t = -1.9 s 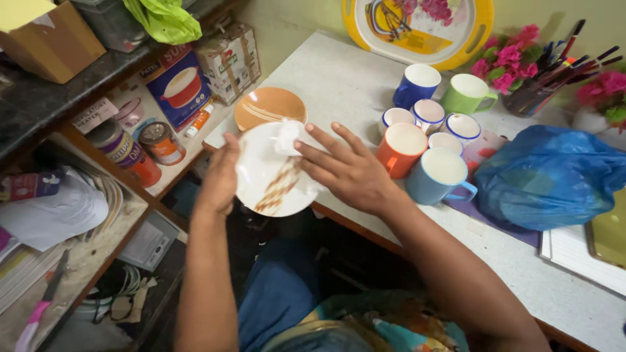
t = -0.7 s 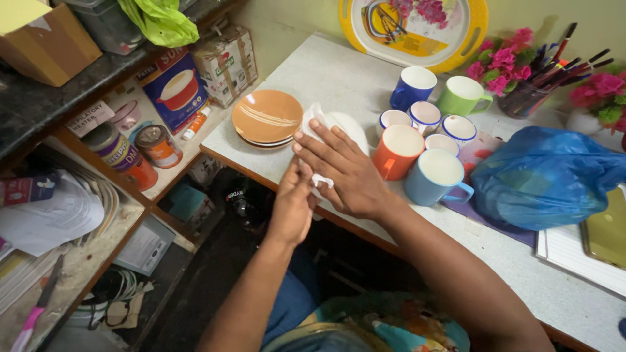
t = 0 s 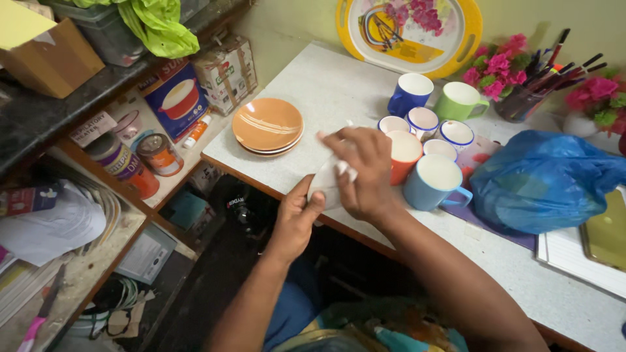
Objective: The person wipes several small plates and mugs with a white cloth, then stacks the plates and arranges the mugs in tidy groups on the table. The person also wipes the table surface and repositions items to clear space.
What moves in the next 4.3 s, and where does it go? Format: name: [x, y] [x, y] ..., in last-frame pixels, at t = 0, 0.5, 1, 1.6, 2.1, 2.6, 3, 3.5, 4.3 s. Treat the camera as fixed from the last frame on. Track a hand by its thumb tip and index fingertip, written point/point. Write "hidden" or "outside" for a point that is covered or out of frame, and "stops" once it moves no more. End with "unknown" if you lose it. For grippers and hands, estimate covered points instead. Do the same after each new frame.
white plate with brown stripes: [330, 176] [321, 180] [304, 162] [314, 158] [318, 156] [312, 137] [260, 123] [266, 122] [268, 128]
white wiping cloth: [343, 161] [343, 161] [326, 159] [332, 158] [323, 186] [374, 129] [355, 136] [347, 148] [386, 110]
left hand: [324, 191]/[335, 175] [316, 191]/[324, 168] [285, 168]/[288, 150] [302, 169]/[302, 152] [303, 169]/[303, 150] [312, 170]/[331, 152] [262, 149]/[285, 127] [293, 150]/[294, 125] [367, 111]/[367, 78]
right hand: [332, 171]/[321, 138] [338, 155]/[326, 130] [314, 164]/[328, 151] [318, 167]/[321, 163] [322, 189]/[321, 183] [388, 121]/[392, 110] [366, 129]/[368, 121] [361, 133]/[363, 126] [405, 113]/[411, 105]

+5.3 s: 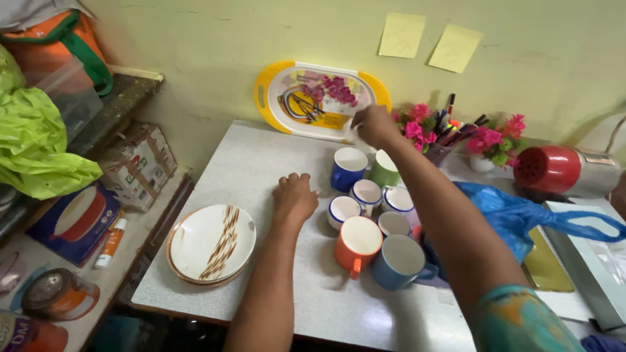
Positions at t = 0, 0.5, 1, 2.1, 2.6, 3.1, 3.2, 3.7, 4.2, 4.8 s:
white plate with brown stripes: [212, 242] [212, 242] [212, 242] [212, 242] [212, 242] [212, 242] [212, 242] [212, 242] [215, 242] [238, 210]
white wiping cloth: [354, 135] [328, 144] [244, 129] [250, 173] [290, 179] [331, 185] [329, 171] hidden hidden hidden
stack of orange plates: [210, 249] [210, 249] [210, 249] [210, 249] [210, 249] [210, 249] [210, 249] [210, 249] [217, 252] [244, 221]
left hand: [318, 193]/[307, 181] [300, 182]/[296, 177] [304, 188]/[292, 184] [284, 163]/[280, 154] [279, 170]/[273, 162] [269, 167]/[259, 151] [269, 166]/[259, 149] [282, 168]/[281, 149] [189, 253]/[148, 250] [223, 216]/[212, 216]
right hand: [364, 129]/[354, 126] [333, 152]/[345, 149] [235, 154]/[248, 132] [280, 185]/[278, 173] [339, 151]/[342, 148] [314, 182]/[309, 176] [312, 166]/[310, 161] [265, 181]/[256, 166] [281, 233]/[276, 219] [286, 242]/[287, 235]

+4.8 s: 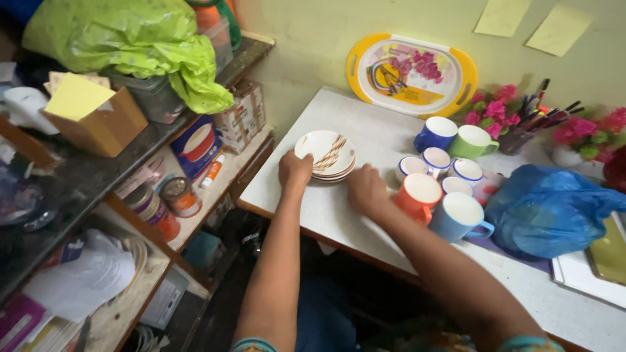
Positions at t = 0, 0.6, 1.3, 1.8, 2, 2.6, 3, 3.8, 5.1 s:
white plate with brown stripes: [324, 153] [377, 127] [383, 125] stops
white wiping cloth: hidden hidden [334, 170] [339, 158] [341, 154] [320, 113] [302, 119] [326, 136] [344, 160]
stack of orange plates: [326, 163] [378, 137] stops
left hand: [311, 156]/[301, 156] [365, 128]/[351, 129] [259, 163]/[253, 166] [254, 162]/[252, 165] [255, 162]/[253, 166] [255, 161]/[252, 166] [245, 158]/[248, 163] [284, 166]/[275, 154] [329, 186]/[320, 179]
right hand: [358, 187]/[359, 182] [359, 194]/[362, 187] [322, 177]/[338, 159] [327, 159]/[334, 147] [341, 178]/[341, 166] [327, 129]/[322, 119] [316, 132]/[302, 119] [329, 153]/[323, 143] [354, 182]/[340, 163]

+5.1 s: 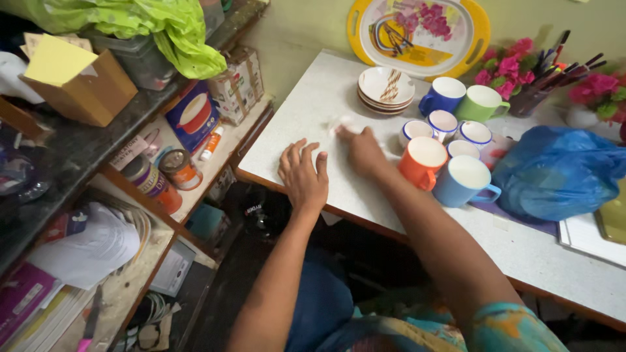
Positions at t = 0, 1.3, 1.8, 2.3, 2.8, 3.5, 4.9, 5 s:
white wiping cloth: [342, 127] [428, 222] [467, 225] [465, 223] [453, 215] [445, 207] [454, 209] [452, 208]
orange mug: [423, 162] [427, 166] [433, 164] [384, 144] [337, 126] stops
light blue mug: [463, 181] [463, 181] [463, 181] [463, 181] [463, 181] [463, 181] [380, 150] [344, 154]
small white cup with blue rim: [416, 133] [416, 133] [416, 133] [416, 133] [416, 133] [412, 135] [376, 121] [376, 121]
left hand: [326, 153]/[316, 147] [444, 189]/[418, 138] [454, 197]/[432, 134] [407, 167]/[374, 117] [360, 142]/[325, 105] [415, 144]/[411, 140] [386, 163]/[370, 153] [350, 165]/[336, 155]
right hand: [353, 149]/[339, 130] [448, 259]/[426, 229] [499, 266]/[464, 239] [501, 263]/[468, 242] [483, 256]/[449, 227] [473, 247]/[440, 220] [475, 247]/[450, 227] [475, 247]/[449, 226]

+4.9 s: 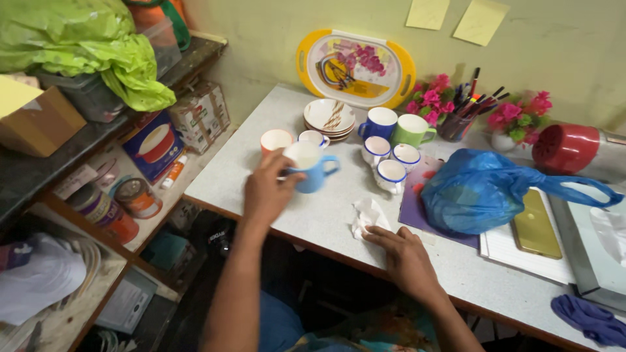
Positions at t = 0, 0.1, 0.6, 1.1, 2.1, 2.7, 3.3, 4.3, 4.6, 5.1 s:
white wiping cloth: [370, 218] [368, 217] [367, 218] [370, 216] [369, 215] [372, 216] [372, 215] [339, 158] [336, 143] [379, 156]
light blue mug: [306, 166] [275, 170] [257, 175] [249, 163] stops
small white cup with blue rim: [376, 150] [376, 150] [376, 150] [377, 148] [314, 167] stops
small white cup with blue rim: [405, 157] [405, 157] [405, 157] [405, 157] [405, 157] [407, 158] hidden [285, 179] stops
small white cup with blue rim: [390, 175] [390, 175] [390, 175] [390, 175] [390, 175] [394, 184] [311, 199] [306, 194] stops
left hand: [305, 177]/[292, 169] [275, 180]/[263, 171] [257, 184]/[248, 177] [365, 170]/[375, 156] [343, 164]/[346, 159] [401, 166]/[423, 163] [303, 179]/[306, 179] [296, 202]/[286, 182] [301, 196]/[289, 171] [294, 192]/[286, 170]
right hand: [388, 252]/[366, 234] [389, 252]/[365, 233] [387, 254]/[364, 233] [391, 253]/[366, 231] [389, 254]/[365, 231] [392, 254]/[368, 231] [379, 248]/[372, 220] [334, 178]/[331, 160] [326, 159]/[328, 142] [355, 163]/[380, 152]

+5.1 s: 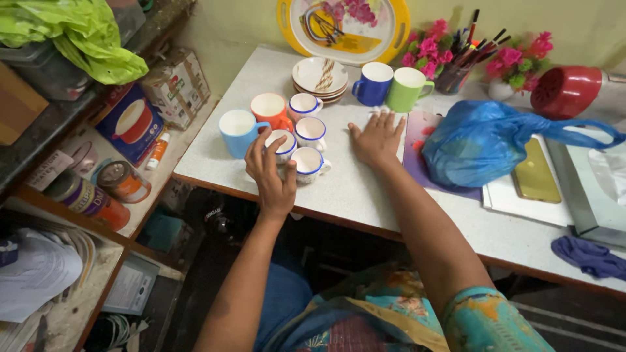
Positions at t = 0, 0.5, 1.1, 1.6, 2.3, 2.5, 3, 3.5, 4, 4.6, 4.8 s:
white wiping cloth: [378, 115] [344, 124] [332, 172] [360, 196] [430, 199] [399, 182] [370, 139] hidden hidden hidden hidden
dark blue mug: [374, 84] [374, 84] [374, 84] [374, 84] [374, 84] [374, 84] [368, 80] [346, 77] [334, 114] [331, 117] [335, 127]
green mug: [406, 89] [406, 89] [406, 89] [406, 89] [406, 89] [406, 89] [408, 85] [376, 38] [362, 84] [345, 79] [351, 92]
left hand: [297, 160]/[284, 137] [295, 159]/[284, 137] [318, 163]/[308, 146] [323, 168]/[313, 153] [405, 129]/[405, 95] [411, 104]/[415, 80] [395, 86]/[398, 83] [353, 46]/[359, 40] [335, 93]/[344, 85] [324, 98]/[328, 88] [330, 106]/[334, 96]
right hand: [353, 125]/[378, 110] [337, 147]/[340, 126] [336, 213]/[330, 176] [376, 238]/[360, 205] [409, 258]/[424, 208] [385, 240]/[394, 194] [349, 176]/[359, 147] [345, 110]/[357, 95] [344, 104]/[351, 76] [351, 113]/[350, 90] [348, 107]/[346, 83]

